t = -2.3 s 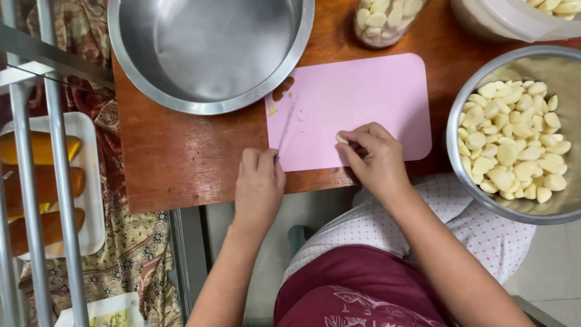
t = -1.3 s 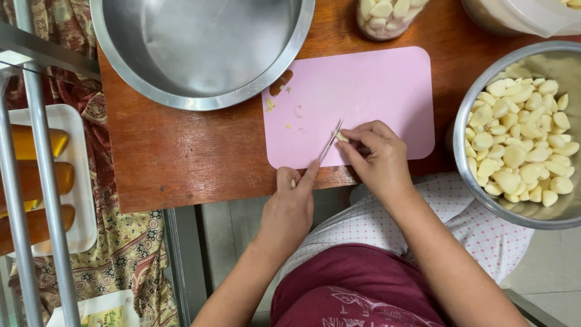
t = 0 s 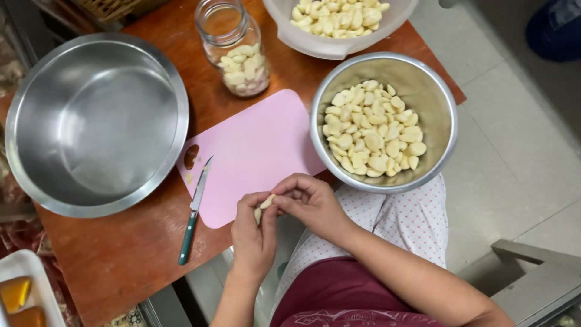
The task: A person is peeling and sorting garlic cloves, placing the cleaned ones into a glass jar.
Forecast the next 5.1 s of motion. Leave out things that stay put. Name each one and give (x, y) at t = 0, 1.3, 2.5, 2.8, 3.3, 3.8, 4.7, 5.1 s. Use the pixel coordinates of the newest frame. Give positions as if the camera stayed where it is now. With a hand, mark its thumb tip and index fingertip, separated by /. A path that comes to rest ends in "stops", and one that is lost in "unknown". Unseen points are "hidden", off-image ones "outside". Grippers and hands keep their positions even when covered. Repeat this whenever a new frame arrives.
peeled garlic clove: hidden hidden hidden hidden hidden (397, 119) (374, 168) (372, 179)
left hand: (270, 207)/(267, 196) outside (390, 165)/(401, 104) (383, 141)/(400, 95) (372, 126)/(393, 94) (381, 113)/(399, 98) (342, 174)/(361, 166) (341, 185)/(344, 180)
right hand: (275, 200)/(275, 195) (359, 239)/(350, 238) (436, 132)/(434, 119) (418, 131)/(418, 118) (401, 139)/(406, 125) (407, 123)/(399, 111) (379, 174)/(378, 154) (380, 186)/(377, 165)

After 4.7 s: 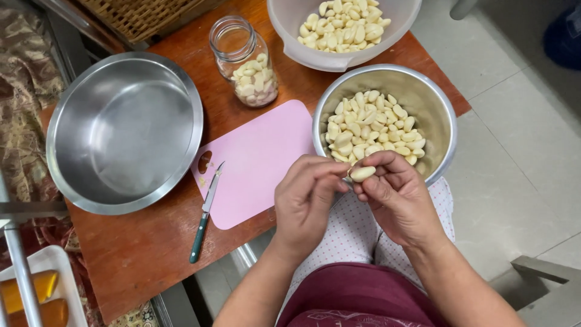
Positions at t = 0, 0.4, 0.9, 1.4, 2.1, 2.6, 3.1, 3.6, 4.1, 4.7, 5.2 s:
peeled garlic clove: (362, 174) (360, 183) (348, 187) (342, 191) (349, 183) hidden hidden hidden hidden hidden hidden
peeled garlic clove: hidden hidden hidden hidden hidden hidden hidden hidden (359, 151) (371, 164) (373, 173)
left hand: (330, 173)/(346, 167) (329, 183)/(332, 179) (325, 181)/(333, 174) (329, 180)/(334, 179) (341, 191)/(335, 184) (280, 185)/(292, 201) (264, 168)/(263, 164) (279, 169)/(283, 165) (353, 164)/(356, 150) (365, 169)/(370, 162) (365, 180)/(368, 179)
right hand: (366, 179)/(365, 161) (367, 188)/(364, 170) (355, 195)/(353, 174) (353, 200)/(364, 165) (357, 191)/(357, 170) (408, 123)/(401, 107) (366, 148)/(365, 142) (340, 161)/(337, 138) (365, 167)/(364, 140) (372, 179)/(376, 155) (372, 187)/(377, 163)

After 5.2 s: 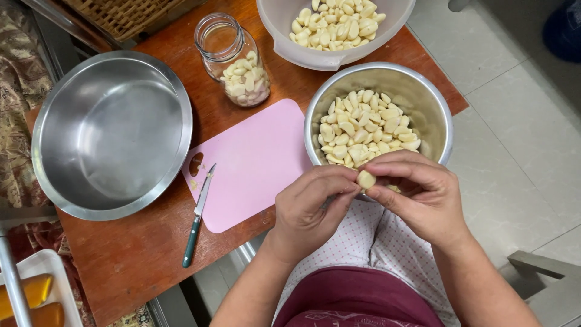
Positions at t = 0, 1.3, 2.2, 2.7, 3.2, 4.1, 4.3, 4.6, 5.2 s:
paring knife with green handle: (198, 214) (198, 214) (198, 214) (198, 206) (253, 206) (239, 206) (242, 203) (237, 212) (250, 210)
peeled garlic clove: (366, 179) (369, 181) (360, 182) (322, 190) (279, 184) stops
left hand: (357, 187)/(360, 187) (363, 185)/(367, 181) (214, 193)/(215, 183) (199, 218)/(195, 200) (261, 217)/(249, 187) (251, 217)/(247, 189) (251, 215)/(250, 191) (250, 218)/(240, 189) (260, 225)/(253, 196)
right hand: (365, 192)/(370, 168) (371, 191)/(373, 171) (373, 186)/(351, 167) (336, 189)/(310, 178) (284, 190)/(280, 168) (278, 193)/(279, 171) (280, 193)/(279, 173) (283, 193)/(280, 172) (283, 198)/(281, 173)

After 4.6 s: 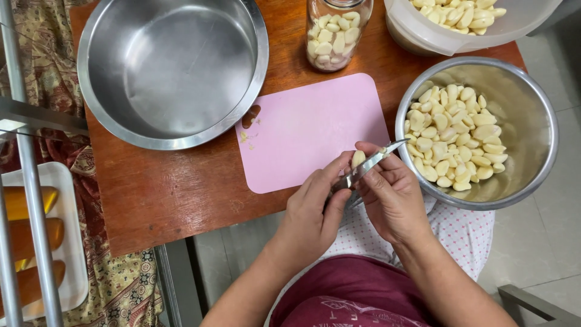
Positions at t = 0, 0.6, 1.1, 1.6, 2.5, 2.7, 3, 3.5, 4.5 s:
paring knife with green handle: (352, 176) (357, 178) (359, 180) (348, 162) (374, 175) (377, 173) (369, 162) (371, 183) (375, 183)
left hand: (346, 187)/(350, 152) (348, 197)/(353, 164) (351, 198)/(354, 168) (335, 181)/(341, 154) (354, 197)/(358, 167) (354, 195)/(358, 167) (342, 189)/(348, 160) (354, 199)/(358, 168) (352, 200)/(358, 170)
right hand: (363, 170)/(359, 147) (367, 174)/(365, 149) (366, 178)/(365, 154) (367, 172)/(366, 150) (367, 178)/(368, 155) (367, 177)/(368, 155) (364, 180)/(368, 154) (368, 182)/(368, 154) (366, 181)/(363, 158)

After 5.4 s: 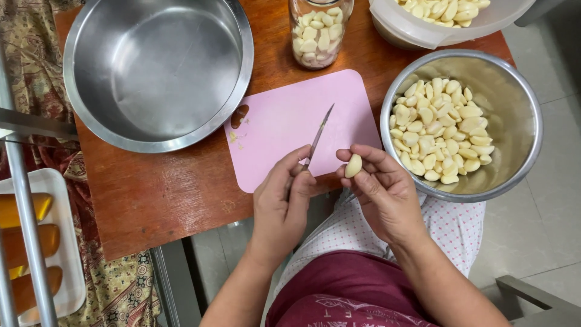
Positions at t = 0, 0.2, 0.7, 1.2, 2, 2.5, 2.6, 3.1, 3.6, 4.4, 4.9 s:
paring knife with green handle: (309, 158) (337, 172) (350, 178) (349, 169) (353, 181) (355, 179) (357, 172) (357, 182) (357, 174) (287, 144) (273, 158)
left hand: (301, 173)/(307, 149) (327, 189)/(331, 159) (339, 198)/(345, 166) (338, 192)/(344, 164) (345, 199)/(350, 167) (345, 198)/(351, 168) (341, 196)/(349, 167) (346, 201)/(352, 169) (343, 196)/(352, 168) (286, 152)/(286, 139) (349, 182)/(331, 144)
right hand: (357, 174)/(353, 148) (357, 176)/(358, 150) (355, 180)/(355, 158) (353, 179)/(356, 157) (365, 176)/(361, 149) (363, 177)/(361, 150) (361, 176)/(360, 151) (362, 181)/(364, 154) (358, 182)/(367, 149) (374, 174)/(366, 149) (376, 161)/(367, 153)

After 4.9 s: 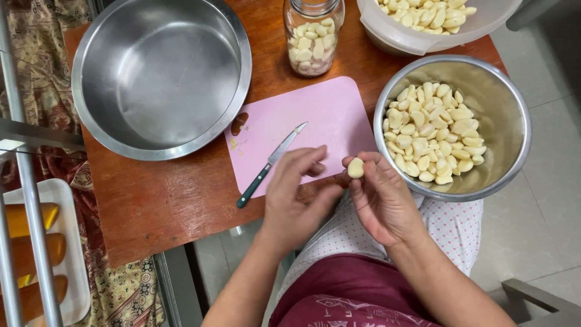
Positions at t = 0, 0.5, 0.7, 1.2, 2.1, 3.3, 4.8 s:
peeled garlic clove: (356, 168) (354, 178) (352, 181) (366, 183) hidden hidden hidden
left hand: (342, 185)/(324, 148) (357, 185)/(346, 147) (363, 189)/(341, 146) (375, 190)/(362, 161) (431, 101)/(418, 104) (405, 99)/(416, 92) (437, 159)/(435, 144)
right hand: (369, 164)/(361, 157) (368, 167)/(364, 169) (364, 178)/(370, 176) (377, 172)/(382, 171) (409, 158)/(406, 138) (458, 126)/(435, 115) (450, 159)/(467, 144)

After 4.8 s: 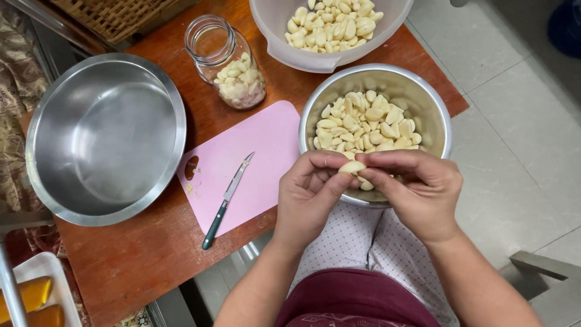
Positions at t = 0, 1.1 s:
peeled garlic clove: (352, 167) (358, 199)
left hand: (348, 175)/(345, 160) (355, 208)/(351, 197)
right hand: (363, 171)/(373, 155) (361, 205)/(365, 195)

